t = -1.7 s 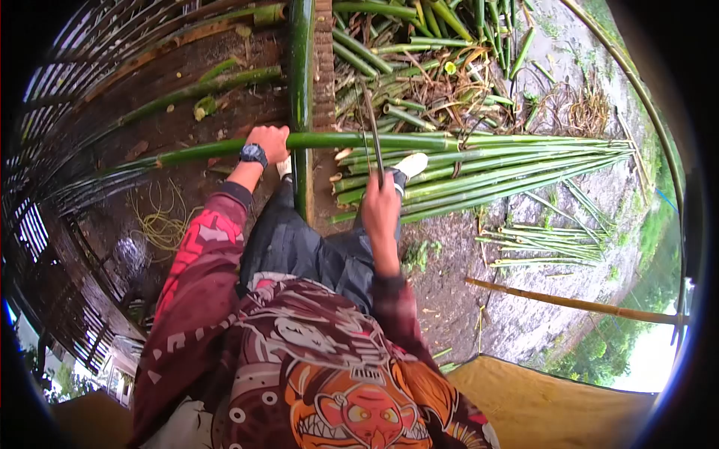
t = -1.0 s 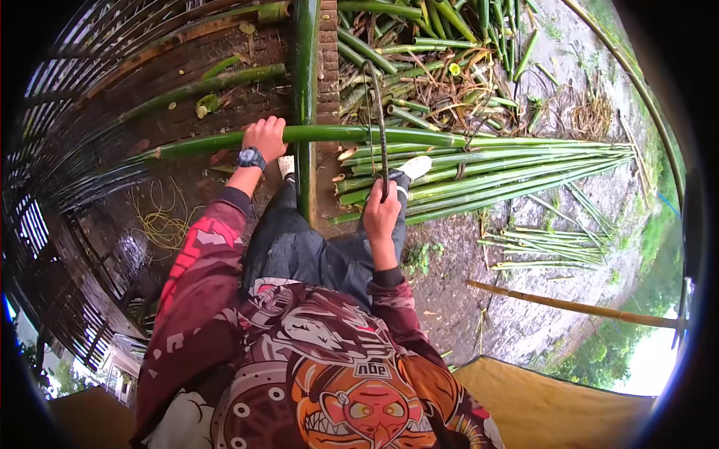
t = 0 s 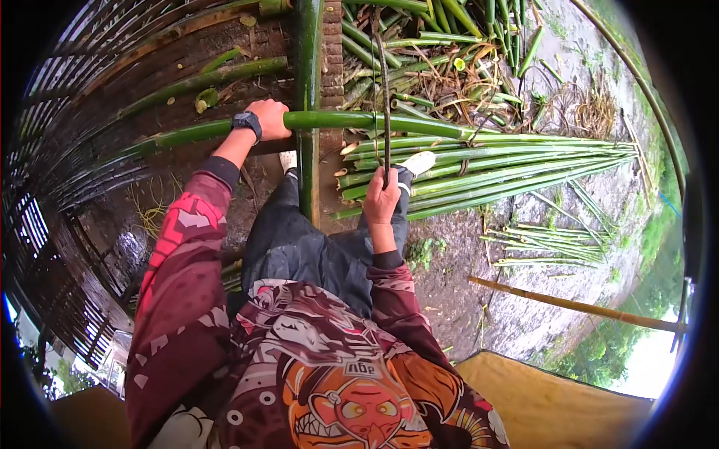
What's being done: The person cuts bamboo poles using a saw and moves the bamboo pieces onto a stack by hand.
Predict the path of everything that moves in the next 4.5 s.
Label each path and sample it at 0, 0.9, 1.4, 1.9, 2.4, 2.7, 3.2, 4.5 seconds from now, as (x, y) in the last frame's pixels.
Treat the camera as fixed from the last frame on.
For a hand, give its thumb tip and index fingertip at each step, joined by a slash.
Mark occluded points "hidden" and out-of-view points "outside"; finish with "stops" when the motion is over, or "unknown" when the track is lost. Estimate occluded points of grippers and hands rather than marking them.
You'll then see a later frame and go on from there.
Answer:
metal bow saw: (385, 101) (383, 101) (375, 93) (381, 92) (382, 121) (381, 94) (379, 87) (408, 112)
left hand: (286, 130)/(282, 120) (289, 119)/(280, 109) stops
right hand: (379, 172)/(380, 180) (380, 168)/(381, 175) (379, 130)/(385, 139) (380, 152)/(381, 160) (392, 193)/(391, 203) (390, 134)/(393, 146) (385, 155)/(384, 163) (420, 176)/(417, 179)

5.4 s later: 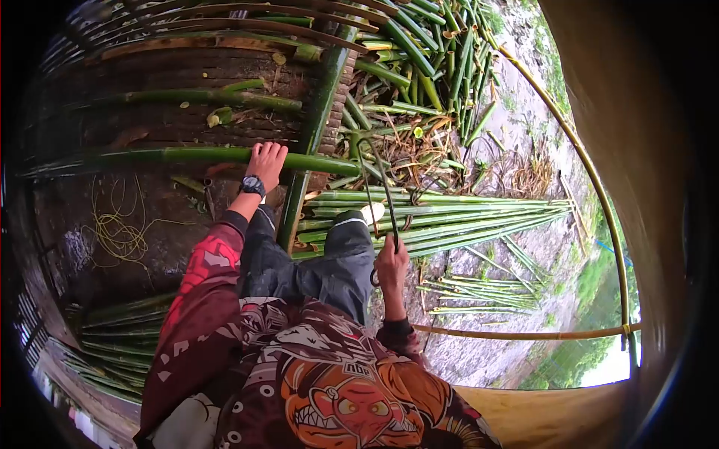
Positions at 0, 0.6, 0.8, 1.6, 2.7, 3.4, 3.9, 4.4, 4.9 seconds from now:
metal bow saw: (380, 196) (306, 96) (273, 91) (259, 85) stops
green bamboo pole: (208, 156) (170, 161) (134, 160) (133, 290) (121, 382) (128, 394) hidden hidden hidden
left hand: (275, 163)/(284, 149) (217, 158)/(196, 171) (215, 149)/(205, 153) (225, 249)/(227, 251) (118, 353)/(121, 350) (154, 349)/(157, 350) (134, 407)/(133, 418) (295, 200)/(292, 185) (313, 218)/(315, 210)
right hand: (384, 241)/(386, 238) (320, 154)/(325, 151) (284, 144)/(281, 118) (369, 227)/(365, 199) (175, 310)/(164, 298) (182, 395)/(156, 381) (286, 162)/(286, 153) (322, 239)/(319, 241) (346, 198)/(340, 202)

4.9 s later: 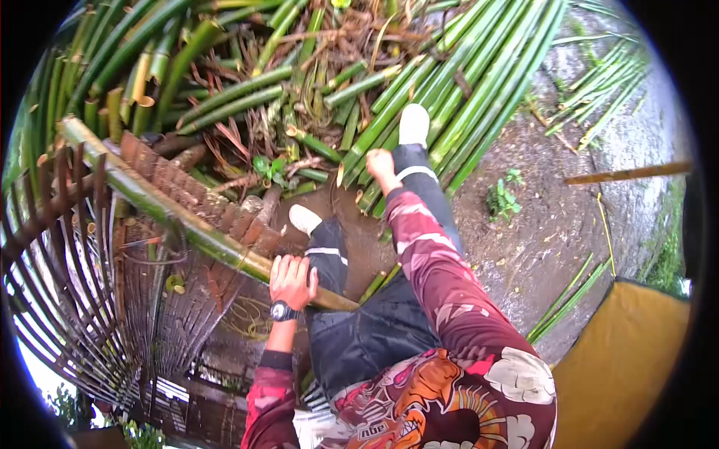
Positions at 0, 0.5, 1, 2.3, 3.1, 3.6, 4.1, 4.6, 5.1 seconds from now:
long green bamboo pole: hidden (427, 107) (419, 105) (248, 394) (211, 438) (205, 401) (185, 376) (173, 358) (171, 322)
left hand: (314, 269)/(307, 260) (308, 268)/(305, 262) (307, 264)/(302, 261) outside outside/(207, 448) (204, 420)/(221, 404) (183, 354)/(195, 373) (164, 359)/(169, 367) (162, 332)/(167, 343)
right hand: (367, 151)/(367, 160) (377, 153)/(395, 159) (367, 146)/(378, 150) (603, 165)/(534, 131) (343, 351)/(248, 341) (329, 305)/(295, 276) (243, 346)/(203, 343) (195, 328)/(170, 330) (170, 285)/(155, 276)

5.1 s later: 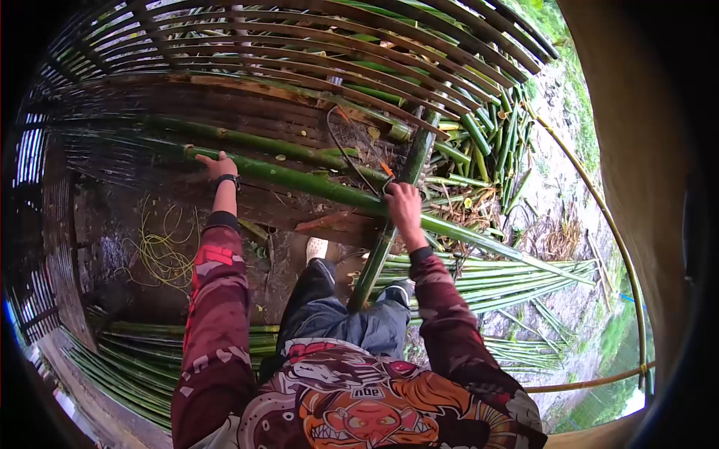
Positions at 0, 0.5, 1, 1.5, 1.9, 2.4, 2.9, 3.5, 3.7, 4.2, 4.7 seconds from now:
metal bow saw: (357, 155) (357, 149) (392, 168) (440, 222) (430, 223) (432, 204) (460, 270) (465, 282) (459, 233) (456, 225) (460, 225)
long green bamboo pole: (286, 177) (255, 175) (295, 174) (361, 179) (366, 181) (367, 182) (390, 228) stops
left hand: (223, 151)/(197, 157) (326, 200)/(328, 183) (327, 182)/(330, 179) (327, 173)/(334, 162) (327, 175)/(336, 163) (327, 175)/(338, 163) (373, 227)/(381, 218) (372, 228)/(375, 219) (372, 228)/(375, 218) (374, 229)/(376, 220) (369, 234)/(372, 220)
right hand: (386, 197)/(391, 184) (397, 191)/(398, 186) (418, 210)/(428, 190) (426, 273)/(424, 272) (411, 268)/(410, 270) (413, 241)/(409, 245) (441, 310)/(441, 310) (452, 318)/(447, 318) (446, 258)/(446, 252) (443, 249)/(442, 246) (446, 258)/(447, 257)

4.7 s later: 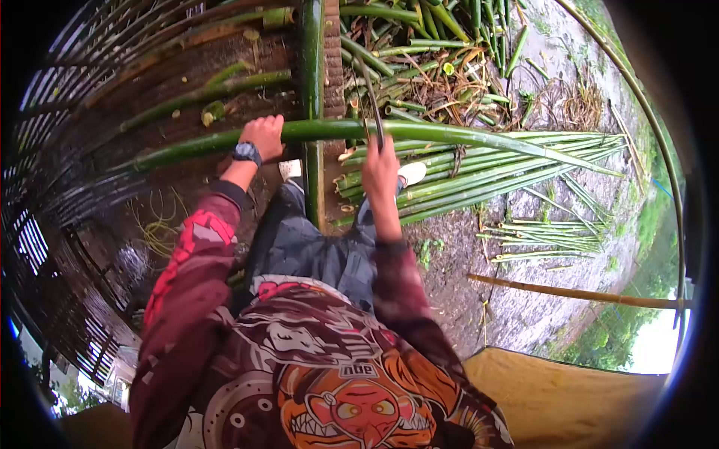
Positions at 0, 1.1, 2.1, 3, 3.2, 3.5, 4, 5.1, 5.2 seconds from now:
metal bow saw: (371, 99) (386, 161) (371, 114) (370, 106) (376, 113) (378, 122) (380, 136) (377, 117) (373, 112)
left hand: (282, 147)/(277, 130) (282, 140)/(275, 124) (277, 147)/(275, 134) (280, 145)/(279, 113) (283, 140)/(276, 119) (282, 141)/(278, 118) (282, 138)/(276, 113) (283, 134)/(278, 111) (278, 130)/(274, 108)
right hand: (374, 149)/(379, 147) (395, 220)/(392, 218) (374, 155)/(375, 162) (370, 150)/(372, 157) (385, 151)/(387, 156) (383, 167)/(386, 161) (385, 184)/(386, 183) (380, 158)/(383, 166) (375, 160)/(379, 168)

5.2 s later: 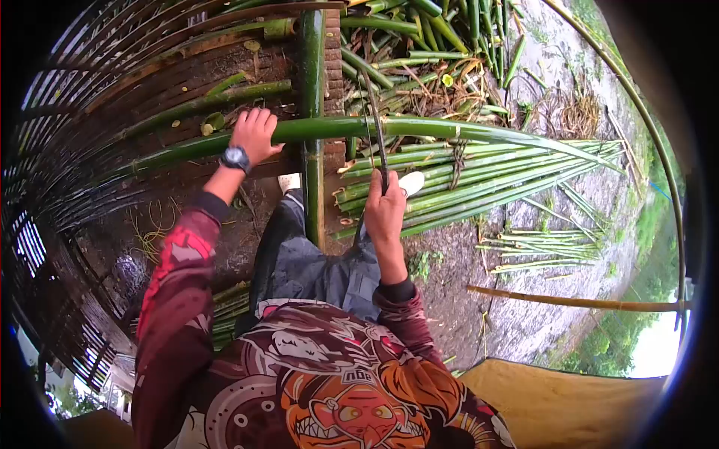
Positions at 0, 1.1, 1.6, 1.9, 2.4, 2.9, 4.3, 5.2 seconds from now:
metal bow saw: (374, 126) (376, 111) (381, 132) (376, 120) (388, 158) (379, 126) (379, 115) (382, 114)
long green bamboo pole: (297, 130) (298, 136) (300, 132) (296, 132) (296, 128) (295, 127) (297, 125) (260, 129)
right hand: (376, 174)/(380, 182) (372, 169)/(374, 176) (386, 175)/(386, 180) (378, 157)/(379, 167) (397, 217)/(391, 220) (379, 173)/(378, 181) (376, 152)/(404, 147) (373, 138)/(373, 154)

